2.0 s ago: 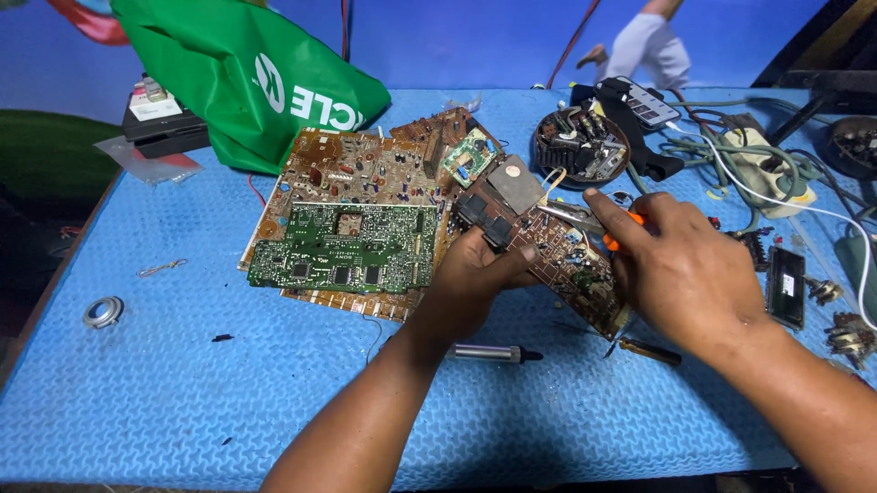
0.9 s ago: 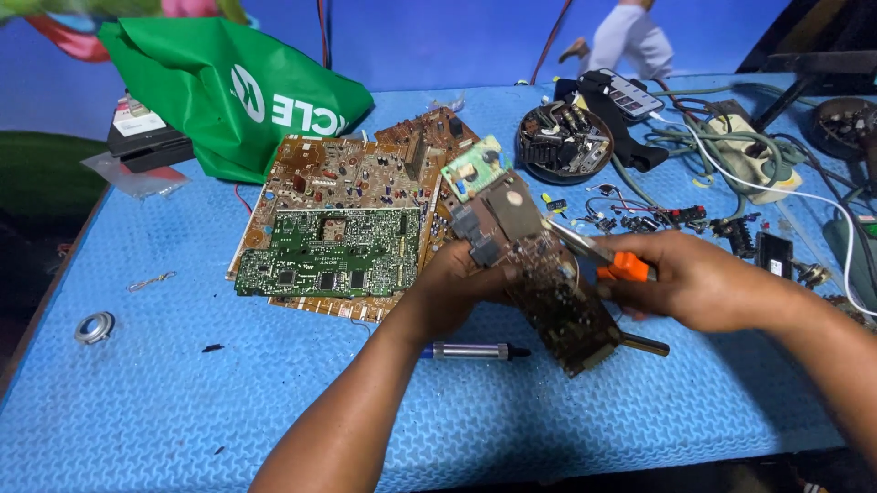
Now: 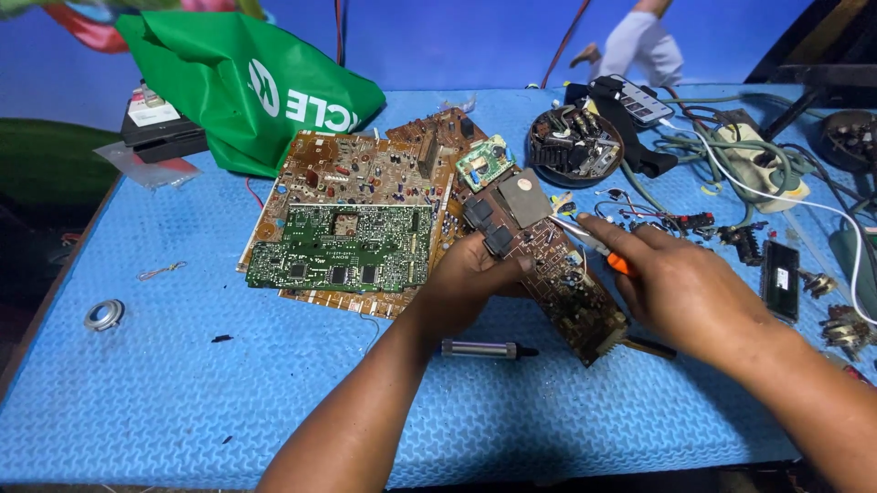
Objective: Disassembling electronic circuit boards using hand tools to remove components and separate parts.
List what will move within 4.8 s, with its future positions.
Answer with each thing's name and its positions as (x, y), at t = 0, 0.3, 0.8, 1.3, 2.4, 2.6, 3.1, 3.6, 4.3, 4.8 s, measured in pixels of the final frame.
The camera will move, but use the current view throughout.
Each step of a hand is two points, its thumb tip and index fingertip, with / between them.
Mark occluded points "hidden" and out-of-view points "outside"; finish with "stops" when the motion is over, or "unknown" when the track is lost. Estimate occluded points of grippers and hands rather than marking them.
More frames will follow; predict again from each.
long brown circuit board: (541, 251) (546, 260) (542, 267) (545, 262) (550, 276) (551, 284) (532, 269) (505, 251) (497, 264) (502, 286)
orange-handled pliers: (614, 257) (623, 271) (624, 286) (620, 269) (623, 292) (628, 306) (636, 283) (619, 301) (599, 334) (599, 334)
short cream connector cable: (581, 252) (584, 269) (585, 271) (586, 273) hidden hidden (574, 255) (560, 268) (560, 268) (624, 209)
left hand: (532, 262)/(548, 237) (530, 268)/(546, 247) (527, 278)/(541, 256) (530, 267)/(545, 244) (533, 287)/(542, 274) (526, 290)/(542, 277) (513, 264)/(528, 243) (486, 244)/(495, 223) (486, 247)/(448, 211) (509, 266)/(483, 204)
right hand: (608, 275)/(584, 219) (606, 288)/(578, 248) (604, 317)/(578, 300) (628, 294)/(587, 229) (599, 313)/(568, 261) (606, 338)/(588, 321) (622, 311)/(589, 239) (609, 329)/(575, 260) (597, 298)/(586, 271) (639, 240)/(637, 230)

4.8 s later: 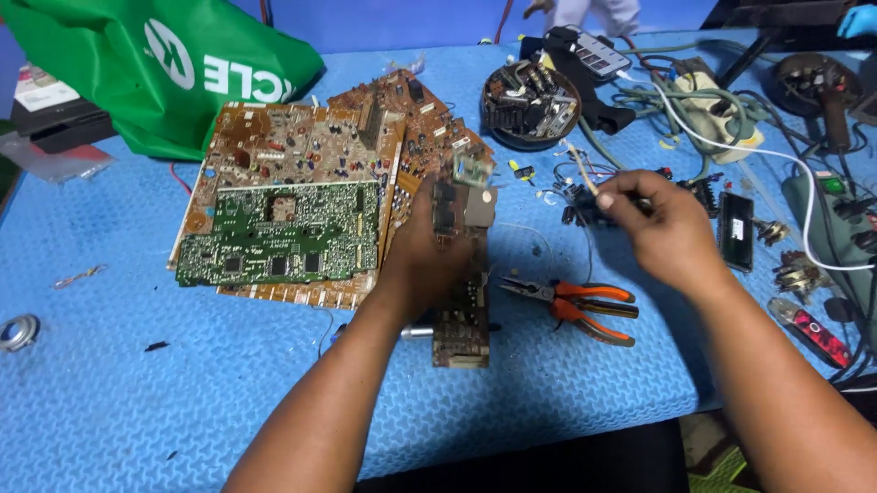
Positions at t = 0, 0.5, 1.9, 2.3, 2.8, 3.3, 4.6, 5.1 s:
long brown circuit board: (463, 260) (474, 277) (477, 275) (477, 275) (477, 275) (475, 272) (454, 226) (449, 206)
short cream connector cable: (582, 170) (486, 155) (496, 153) (513, 163) (583, 146) (566, 159) stops
thin white wire: hidden hidden (496, 276) (496, 276) (496, 276) (493, 279) (476, 247) (487, 237)
left hand: (467, 240)/(437, 174) (475, 218)/(464, 165) (398, 176)/(397, 161) (413, 182)/(414, 169) (478, 227)/(483, 214) (476, 257)/(448, 204) (445, 208)/(413, 170) (438, 193)/(413, 169)
right hand: (601, 200)/(599, 190) (541, 185)/(534, 180) (562, 219)/(538, 180) (547, 198)/(539, 167) (603, 169)/(597, 148) (537, 254)/(543, 243) (549, 154)/(584, 71) (496, 249)/(478, 215)

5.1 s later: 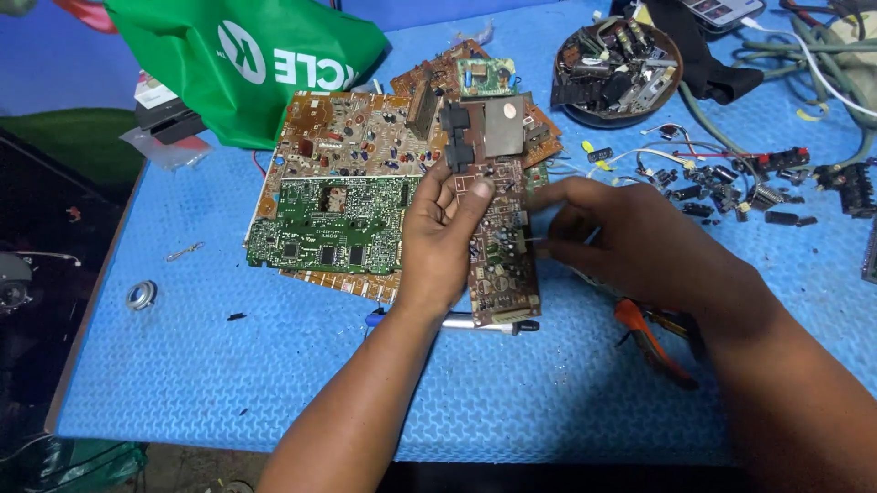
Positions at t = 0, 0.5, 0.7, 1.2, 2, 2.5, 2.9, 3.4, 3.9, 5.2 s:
long brown circuit board: (497, 203) (498, 204) (488, 197) (517, 208) (462, 181) (458, 167) (480, 168) (504, 184) (547, 227) (529, 218)
thin white wire: (534, 241) (537, 257) (529, 260) (596, 229) (696, 183) (655, 123) (664, 125) (680, 128) (703, 133) (703, 133)
left hand: (484, 189)/(463, 160) (491, 198)/(530, 188) (475, 191)/(482, 164) (512, 203)/(545, 206) (445, 167)/(488, 146) (433, 165)/(437, 134) (455, 194)/(457, 168) (489, 208)/(499, 167) (525, 239)/(547, 192) (481, 191)/(470, 145)
right hand: (546, 254)/(529, 214) (546, 267)/(559, 275) (540, 265)/(555, 275) (555, 227)/(559, 265) (753, 77)/(750, 92) (646, 146)/(656, 141) (690, 99)/(859, 8) (632, 150)/(638, 110) (576, 187)/(603, 115) (548, 214)/(544, 148)

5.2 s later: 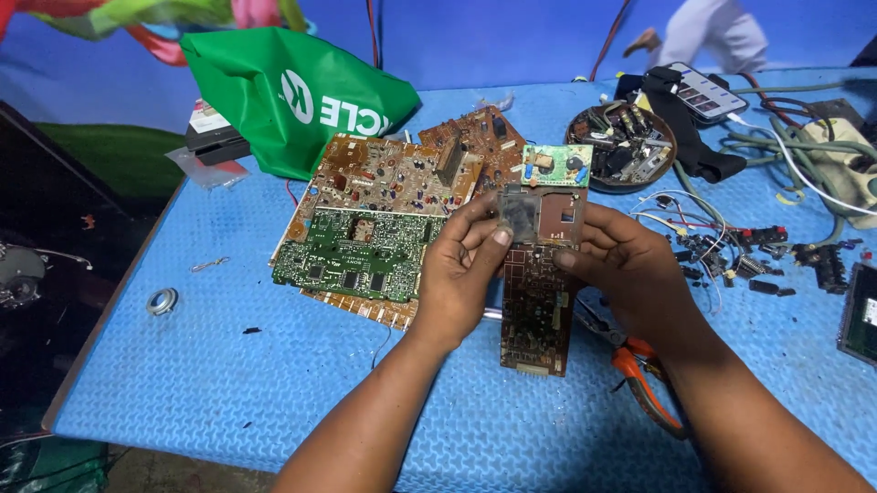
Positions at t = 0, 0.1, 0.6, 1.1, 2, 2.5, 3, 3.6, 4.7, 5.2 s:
long brown circuit board: (543, 260) (544, 260) (537, 269) (546, 260) (530, 252) (534, 250) (549, 240) (536, 229) stops
left hand: (502, 233)/(495, 193) (503, 239)/(487, 191) (512, 237)/(493, 235) (535, 260)/(488, 194) (521, 236)/(525, 218) (522, 248)/(531, 224) (536, 268)/(540, 231) (523, 250)/(523, 208) (543, 272)/(521, 204) (538, 271)/(526, 211)
right hand: (560, 259)/(559, 202) (562, 257)/(563, 198) (554, 269)/(556, 209) (561, 253)/(568, 195) (555, 275)/(538, 235) (567, 260)/(553, 223) (575, 247)/(560, 218) (569, 259)/(544, 222) (565, 271)/(550, 245) (558, 267)/(549, 252)

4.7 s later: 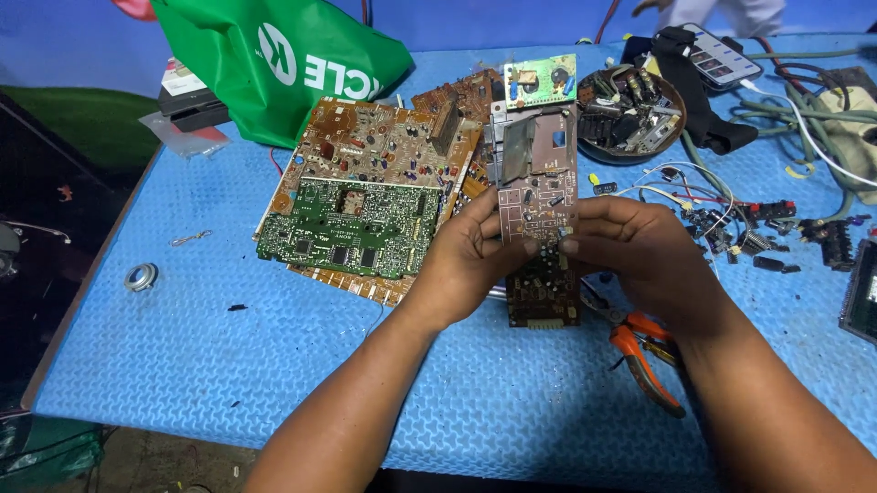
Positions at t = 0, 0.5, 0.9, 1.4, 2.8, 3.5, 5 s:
long brown circuit board: (540, 199) (540, 201) (539, 203) (538, 185) (545, 191) (551, 183) (550, 176)
left hand: (544, 248)/(521, 174) (538, 246)/(527, 182) (530, 224)/(529, 181) (522, 243)/(516, 169) (516, 246)/(513, 172) (534, 243)/(513, 165) (532, 254)/(519, 161)
right hand: (567, 246)/(551, 219) (559, 242)/(550, 226) (563, 240)/(550, 221) (575, 235)/(564, 180) (567, 243)/(558, 181) (562, 230)/(562, 168) (553, 245)/(551, 180)

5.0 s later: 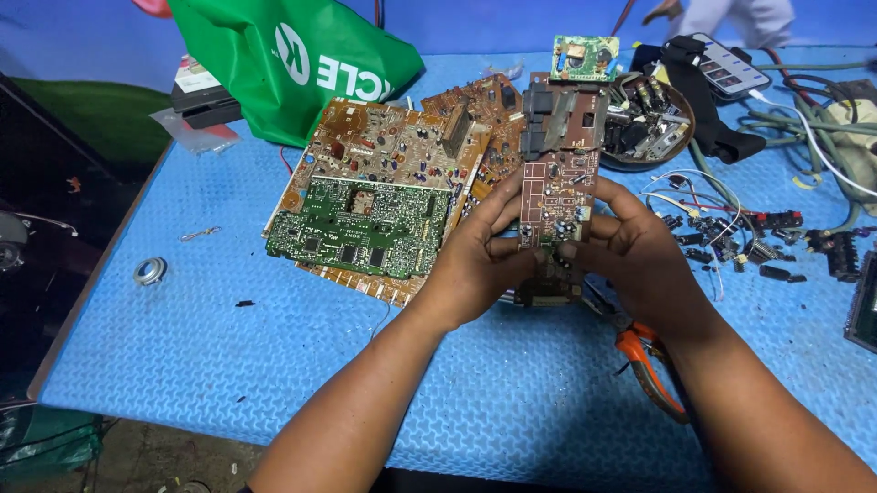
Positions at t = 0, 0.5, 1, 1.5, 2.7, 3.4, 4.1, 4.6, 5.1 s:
long brown circuit board: (560, 181) (552, 186) (548, 187) (539, 190) (548, 188) (559, 193) (565, 200) (574, 203) (576, 206)
left hand: (541, 257)/(530, 165) (538, 249)/(533, 173) (541, 253)/(521, 175) (525, 255)/(523, 179) (547, 255)/(520, 172) (554, 265)/(534, 177) (559, 274)/(545, 184) (564, 276)/(549, 189) (567, 278)/(561, 185)
right hand: (562, 249)/(561, 185) (552, 262)/(552, 190) (549, 270)/(547, 183) (542, 272)/(541, 189) (558, 242)/(553, 186) (563, 237)/(559, 204) (540, 232)/(556, 220) (559, 213)/(554, 211) (568, 198)/(578, 240)

